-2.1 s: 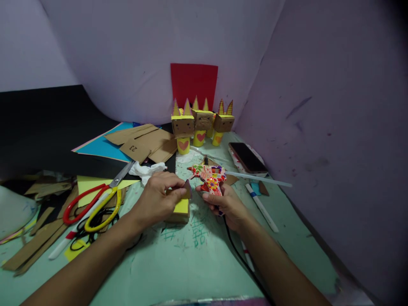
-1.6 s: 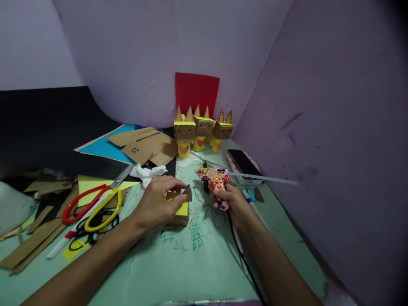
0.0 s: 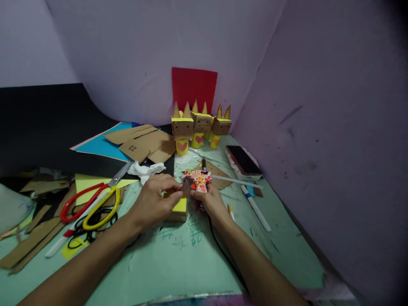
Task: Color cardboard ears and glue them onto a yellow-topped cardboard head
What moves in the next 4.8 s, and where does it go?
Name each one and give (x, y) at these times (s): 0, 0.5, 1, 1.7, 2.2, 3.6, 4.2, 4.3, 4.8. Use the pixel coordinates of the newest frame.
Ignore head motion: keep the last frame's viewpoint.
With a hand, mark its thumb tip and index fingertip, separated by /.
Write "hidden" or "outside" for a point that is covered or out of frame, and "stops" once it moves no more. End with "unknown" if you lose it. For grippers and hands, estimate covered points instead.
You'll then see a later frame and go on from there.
left hand: (181, 191)/(182, 195) (181, 191)/(183, 196) (181, 190)/(184, 196) (183, 191)/(182, 194) (177, 221)/(177, 188) (177, 219)/(178, 196) (159, 197)/(163, 174) (133, 167)/(135, 163) (168, 182)/(164, 189)
right hand: (190, 191)/(196, 189) (181, 218)/(197, 169) (173, 217)/(192, 170) (187, 195)/(197, 165) (185, 193)/(190, 168) stops

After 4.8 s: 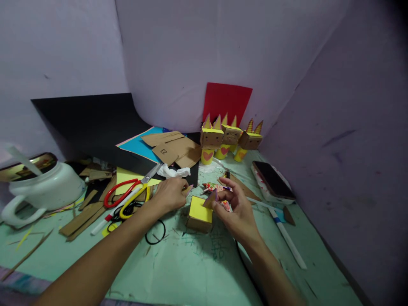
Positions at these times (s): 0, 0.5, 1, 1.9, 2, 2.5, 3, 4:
triangular cardboard ear: (188, 190) (186, 178) (196, 195) stops
left hand: (195, 188)/(189, 193) (185, 177)/(184, 178) (193, 192)/(193, 191) (197, 195)/(200, 197) (196, 195)/(200, 197) stops
right hand: (212, 201)/(218, 180) (212, 201)/(218, 181) (212, 201)/(219, 180) (212, 201)/(219, 180) (212, 202)/(218, 180) (216, 206)/(219, 180) (218, 206)/(221, 180) (220, 207)/(232, 221)

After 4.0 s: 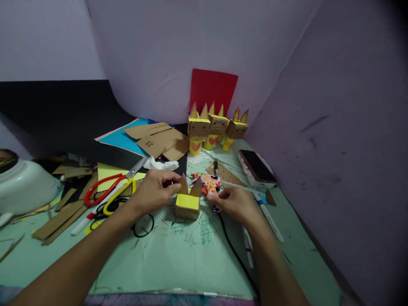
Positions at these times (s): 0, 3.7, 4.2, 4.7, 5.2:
colorful patterned glue gun: (210, 184) hidden hidden (224, 219) (220, 215)
yellow-topped cardboard head: (187, 206) (194, 198) stops
triangular cardboard ear: (196, 188) (213, 197) stops
triangular cardboard ear: (183, 185) (162, 188) stops
left hand: (180, 185)/(184, 187) (187, 210)/(197, 187) (188, 210)/(195, 188) (193, 211)/(191, 190) (191, 210)/(191, 190)

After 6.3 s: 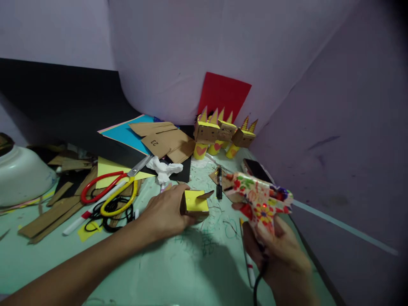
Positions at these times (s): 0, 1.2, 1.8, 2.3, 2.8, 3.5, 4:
colorful patterned glue gun: (262, 199) (226, 198) (226, 198) (226, 198) (226, 198) (226, 198) hidden
left hand: (194, 219)/(192, 192) (190, 219)/(192, 193) (190, 220)/(191, 196) (189, 220)/(192, 196) (190, 219)/(191, 196) (187, 220)/(189, 184) (186, 220)/(193, 195)
right hand: (255, 218)/(243, 215) (208, 195)/(205, 192) (208, 193)/(206, 195) (208, 194)/(206, 197) (207, 194)/(205, 196) (210, 197)/(207, 191) (209, 197)/(208, 195)

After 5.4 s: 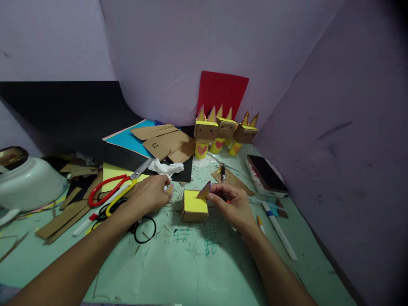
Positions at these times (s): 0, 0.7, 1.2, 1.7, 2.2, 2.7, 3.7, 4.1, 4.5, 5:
left hand: (171, 189)/(169, 187) (187, 193)/(189, 194) (187, 190)/(188, 189) (188, 193)/(190, 192) (180, 189)/(181, 190) (186, 191)/(189, 190) (186, 192)/(189, 194) (186, 191)/(188, 194) (186, 190)/(186, 183) (187, 192)/(189, 192)

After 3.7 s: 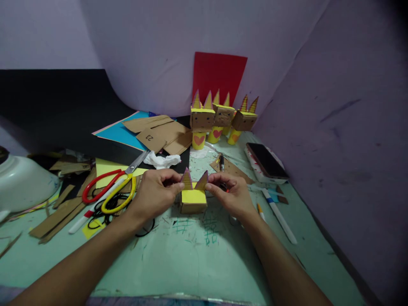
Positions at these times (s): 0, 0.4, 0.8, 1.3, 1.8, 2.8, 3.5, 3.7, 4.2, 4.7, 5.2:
left hand: (183, 184)/(186, 185) (182, 183)/(185, 186) (182, 182)/(182, 174) (183, 184)/(185, 184) (183, 184)/(186, 186) (183, 185)/(186, 186) (185, 184)/(186, 185) (184, 179)/(185, 180) (184, 180)/(183, 183) (185, 187)/(187, 187) (185, 185)/(186, 188)

